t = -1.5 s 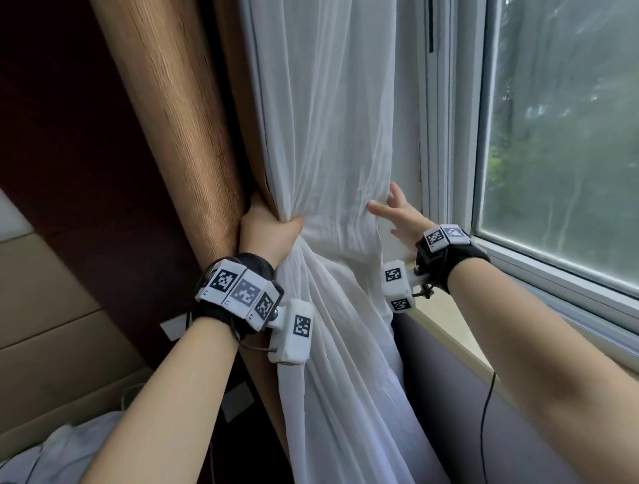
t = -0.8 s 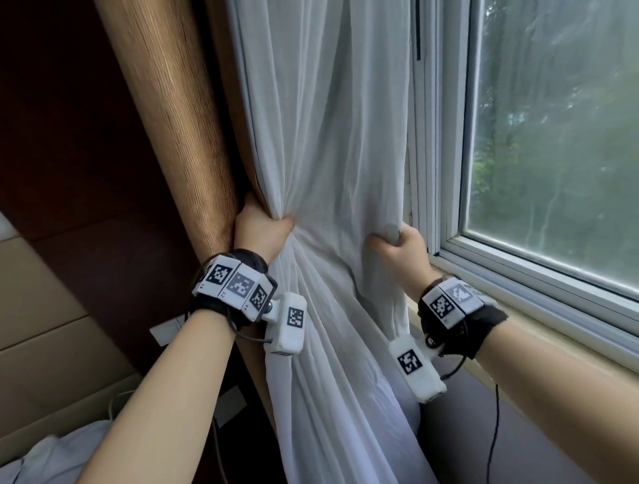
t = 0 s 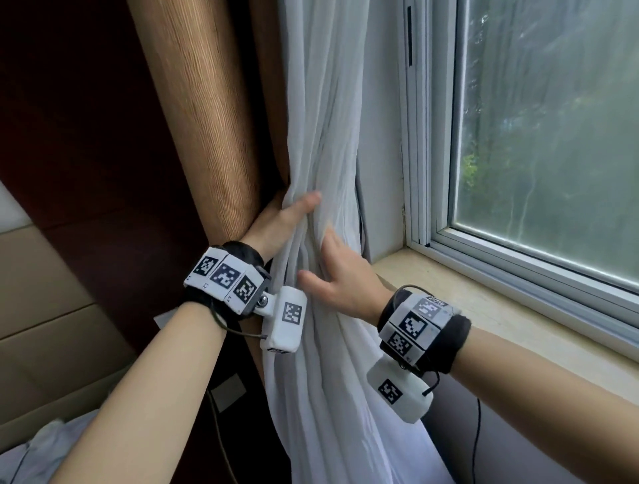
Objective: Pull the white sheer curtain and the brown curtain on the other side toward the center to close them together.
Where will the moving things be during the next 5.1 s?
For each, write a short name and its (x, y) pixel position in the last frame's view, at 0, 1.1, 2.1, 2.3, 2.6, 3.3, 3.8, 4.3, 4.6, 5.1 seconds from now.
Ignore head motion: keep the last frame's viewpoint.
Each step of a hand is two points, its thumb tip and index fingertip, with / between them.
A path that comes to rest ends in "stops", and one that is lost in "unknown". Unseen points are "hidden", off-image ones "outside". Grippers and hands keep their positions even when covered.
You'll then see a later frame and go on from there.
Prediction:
white sheer curtain: (318, 250) (298, 242) (309, 245) (329, 246) (356, 241) (364, 240) (368, 227) (348, 223) (347, 222) (342, 228)
left hand: (328, 191)/(313, 185) (264, 201)/(242, 196) (281, 191)/(258, 185) (288, 190)/(266, 186) (319, 186)/(300, 184) (415, 157)/(370, 170) (358, 170)/(339, 173) (333, 173)/(314, 177) (330, 173)/(311, 177) (326, 176)/(310, 181)
right hand: (296, 271)/(307, 219) (338, 206)/(358, 202) (341, 218)/(341, 223) (368, 219)/(365, 220) (405, 225)/(406, 222) (379, 241)/(371, 242) (404, 214)/(393, 211) (376, 174)/(368, 198) (368, 175)/(350, 203) (356, 218)/(357, 217)

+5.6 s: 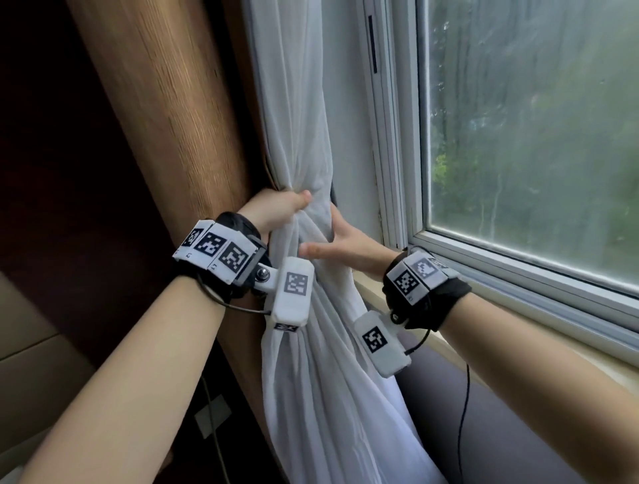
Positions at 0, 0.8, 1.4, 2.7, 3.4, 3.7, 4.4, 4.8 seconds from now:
white sheer curtain: (312, 234) (370, 259) (406, 252) (429, 262) (443, 252) (452, 245) (434, 250) (427, 257)
brown curtain: (195, 185) (259, 179) (302, 208) (301, 189) (302, 186) (304, 191) (289, 219) (279, 227)
left hand: (310, 190)/(302, 199) (322, 144)/(394, 195) (291, 181)/(283, 171) (411, 216)/(419, 193) (407, 228)/(415, 189) (409, 205)/(409, 179) (296, 180)/(247, 170) (340, 213)/(307, 167)
right hand: (291, 246)/(312, 201) (327, 215)/(344, 193) (380, 191)/(395, 184) (398, 193)/(394, 192) (410, 181)/(416, 182) (421, 174)/(434, 176) (411, 175)/(433, 175) (400, 182)/(420, 182)

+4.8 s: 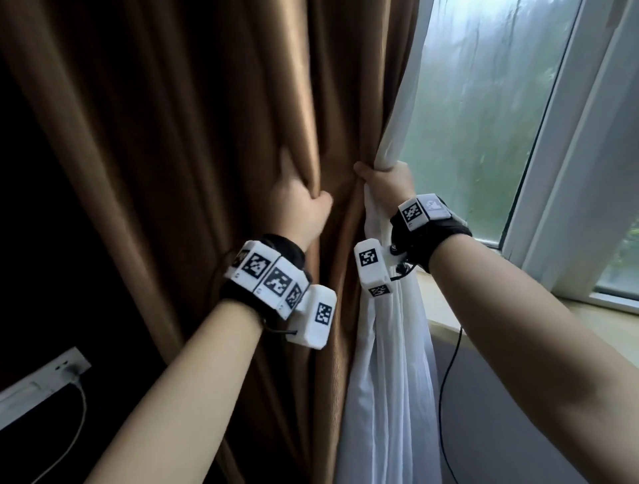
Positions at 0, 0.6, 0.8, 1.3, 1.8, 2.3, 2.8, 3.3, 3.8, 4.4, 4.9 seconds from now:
white sheer curtain: (377, 230) (392, 229) (395, 225) (400, 298) (393, 293) (394, 291) (392, 232) (402, 280) (389, 280) (383, 283) (381, 285)
brown curtain: (245, 210) (266, 195) (265, 195) (249, 203) (242, 193) (240, 200) (265, 189) (256, 186) (226, 193) (235, 195) (219, 197)
left hand: (319, 189)/(277, 144) (368, 200)/(368, 174) (366, 210)/(375, 185) (310, 191)/(336, 181) (303, 164)/(239, 168) (306, 177)/(294, 180) (353, 169)/(355, 153) (340, 195)/(359, 188) (267, 164)/(278, 149) (127, 167)/(69, 174) (265, 152)/(263, 156)
right hand: (353, 165)/(364, 166) (359, 161)/(358, 174) (354, 160)/(361, 163) (356, 156)/(371, 162) (349, 158)/(366, 163) (353, 157)/(368, 162) (350, 155)/(355, 154) (350, 152)/(361, 157) (347, 152)/(363, 155) (343, 153)/(362, 157) (339, 156)/(355, 159)

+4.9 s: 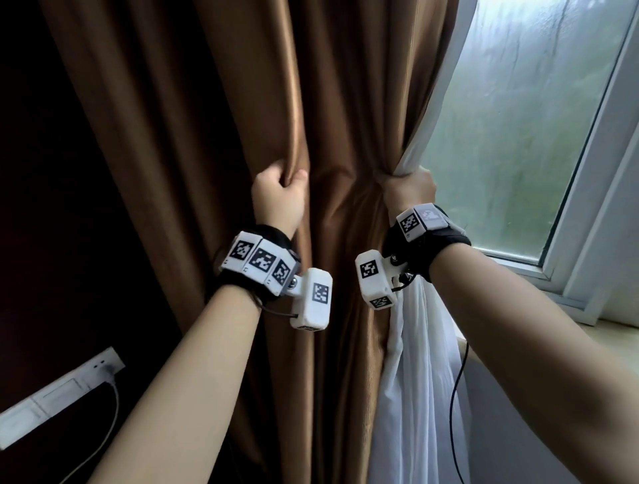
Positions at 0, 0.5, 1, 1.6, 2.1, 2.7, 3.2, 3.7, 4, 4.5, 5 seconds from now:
white sheer curtain: (414, 301) (431, 305) (410, 245) (427, 297) (398, 299) (394, 299) (402, 300) (415, 306) (408, 325) (410, 318) (396, 306)
brown curtain: (255, 210) (272, 204) (278, 202) (268, 206) (252, 213) (254, 210) (256, 208) (272, 209) (268, 211) (269, 209) (259, 205)
left hand: (302, 167)/(299, 170) (368, 185)/(365, 185) (389, 200)/(390, 188) (362, 230)/(387, 206) (205, 190)/(175, 195) (191, 201)/(187, 208) (312, 199)/(308, 211) (340, 201)/(345, 177) (355, 199)/(356, 165) (365, 224)/(366, 208) (305, 216)/(310, 198)
right hand: (373, 169)/(388, 172) (379, 170)/(393, 171) (351, 177)/(368, 172) (375, 169)/(390, 171) (358, 173)/(374, 173) (356, 173)/(373, 173) (360, 173)/(375, 173) (361, 170)/(377, 168) (349, 177)/(355, 174) (351, 174)/(368, 178) (356, 176)/(366, 175)

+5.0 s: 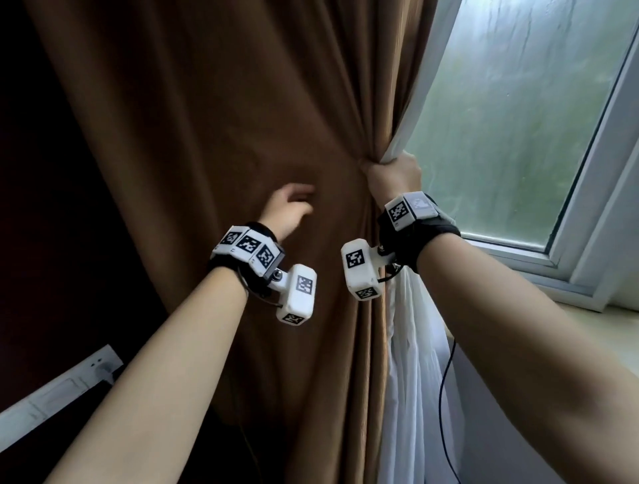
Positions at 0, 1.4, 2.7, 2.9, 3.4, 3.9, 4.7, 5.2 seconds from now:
white sheer curtain: (405, 297) (369, 293) (419, 306) (407, 325) (376, 317) (364, 317) (366, 323) (348, 331)
brown curtain: (260, 195) (251, 204) (281, 187) (277, 184) (262, 185) (259, 200) (288, 206) (291, 202)
left hand: (309, 206)/(312, 187) (163, 194)/(156, 199) (350, 173)/(346, 145) (354, 175)/(346, 141) (324, 211)/(331, 180) (196, 192)/(179, 190) (267, 213)/(254, 201) (284, 210)/(293, 204)
right hand: (362, 163)/(371, 161) (348, 165)/(360, 160) (371, 159)/(382, 157) (349, 156)/(357, 151) (327, 174)/(341, 170) (332, 174)/(347, 168) (337, 173)/(356, 165) (286, 182)/(335, 165)

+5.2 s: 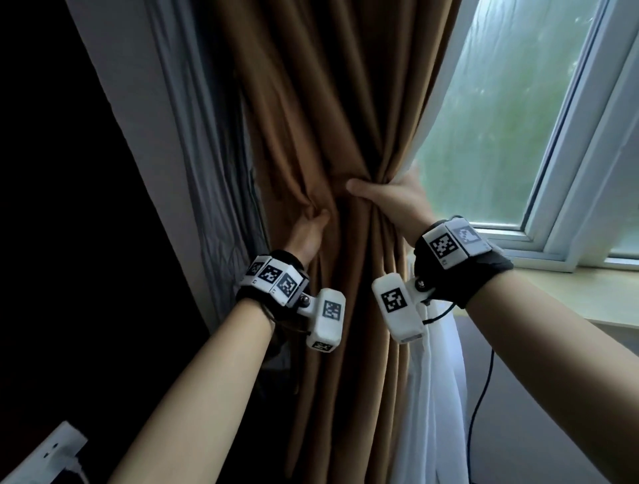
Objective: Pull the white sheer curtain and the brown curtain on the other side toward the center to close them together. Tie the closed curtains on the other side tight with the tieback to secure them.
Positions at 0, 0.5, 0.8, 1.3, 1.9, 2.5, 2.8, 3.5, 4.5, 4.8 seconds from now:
white sheer curtain: (437, 329) (418, 322) (422, 326) (421, 318) (420, 323) (417, 325) (420, 325) (421, 328) (435, 351) (426, 353)
brown curtain: (334, 205) (329, 205) (326, 201) (334, 186) (331, 186) (328, 188) (327, 186) (322, 192) (334, 191) (337, 188)
brown fabric tieback: hidden hidden hidden (330, 220) (283, 250) (314, 263) (317, 252) (310, 264) (384, 339) (388, 336)
left hand: (325, 214)/(326, 208) (355, 216)/(351, 213) (346, 204)/(348, 193) (329, 225)/(317, 207) (281, 244)/(286, 253) (272, 200)/(263, 195) (327, 216)/(323, 204) (319, 249)/(316, 255) (366, 226)/(327, 210) (383, 223)/(300, 179)
right hand: (345, 182)/(382, 162) (349, 182)/(368, 172) (315, 189)/(366, 166) (348, 176)/(367, 169) (351, 175)/(371, 168) (344, 177)/(367, 172) (343, 181)/(362, 173) (336, 181)/(349, 176) (350, 191)/(362, 186) (346, 198)/(352, 187)

